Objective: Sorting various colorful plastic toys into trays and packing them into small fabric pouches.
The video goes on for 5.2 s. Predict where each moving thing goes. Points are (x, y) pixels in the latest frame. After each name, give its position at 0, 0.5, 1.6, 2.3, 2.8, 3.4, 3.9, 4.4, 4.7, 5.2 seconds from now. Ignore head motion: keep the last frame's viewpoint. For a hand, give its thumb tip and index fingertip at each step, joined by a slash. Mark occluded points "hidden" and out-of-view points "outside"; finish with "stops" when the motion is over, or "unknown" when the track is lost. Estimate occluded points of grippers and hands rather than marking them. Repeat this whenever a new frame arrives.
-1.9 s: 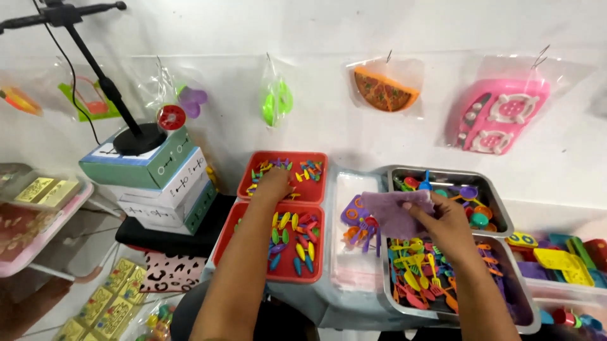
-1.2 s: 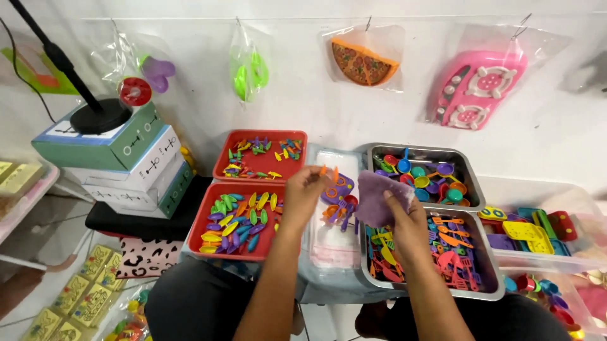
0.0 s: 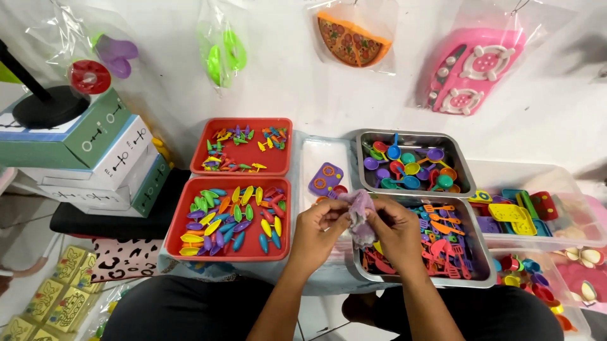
purple fabric cloth: (360, 216) (358, 222) (348, 209) (346, 221) (342, 222) (345, 224) (413, 202) (378, 206) (365, 207) (345, 215)
small orange toy pieces: hidden hidden (323, 206) hidden hidden (334, 209) (330, 194) (322, 198) stops
left hand: (350, 218)/(351, 206) (349, 221)/(348, 209) (321, 215)/(319, 211) (334, 219)/(336, 207) (326, 218)/(334, 201) (336, 219)/(333, 204) (332, 198)/(329, 179) (323, 183)/(327, 170) (248, 200)/(253, 192) (244, 217)/(238, 210)
right hand: (366, 213)/(360, 211) (362, 214)/(356, 214) (362, 214)/(354, 209) (356, 210)/(348, 209) (346, 219)/(346, 212) (363, 211)/(350, 212) (455, 198)/(415, 182) (385, 202)/(388, 193) (373, 205)/(374, 198) (356, 212)/(353, 207)

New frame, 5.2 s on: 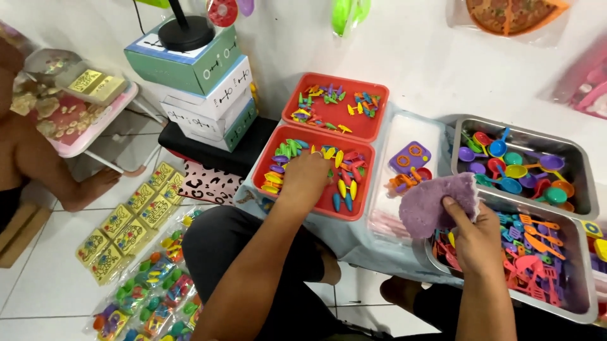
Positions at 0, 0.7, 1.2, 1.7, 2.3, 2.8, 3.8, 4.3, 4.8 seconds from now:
purple fabric cloth: (436, 205) (423, 195) (428, 223) (430, 227) (429, 222) (421, 227) (443, 202) (429, 217) (434, 224)
small green toy pieces: (330, 173) (410, 204) (418, 205) hidden hidden (422, 203) (409, 181) (424, 204) (440, 199)
left hand: (327, 177)/(323, 169) (423, 211)/(427, 207) (426, 214)/(431, 198) (418, 216)/(429, 220) (420, 225)/(428, 207) (414, 213)/(425, 192) (404, 195)/(403, 182) (415, 219)/(421, 210) (407, 233)/(433, 198)
right hand: (451, 204)/(448, 199) (455, 207)/(425, 204) (431, 225)/(428, 215) (429, 219)/(433, 218) (440, 209)/(433, 234) (425, 220)/(423, 218) (471, 209)/(457, 204) (432, 222)/(432, 203) (438, 220)/(440, 204)

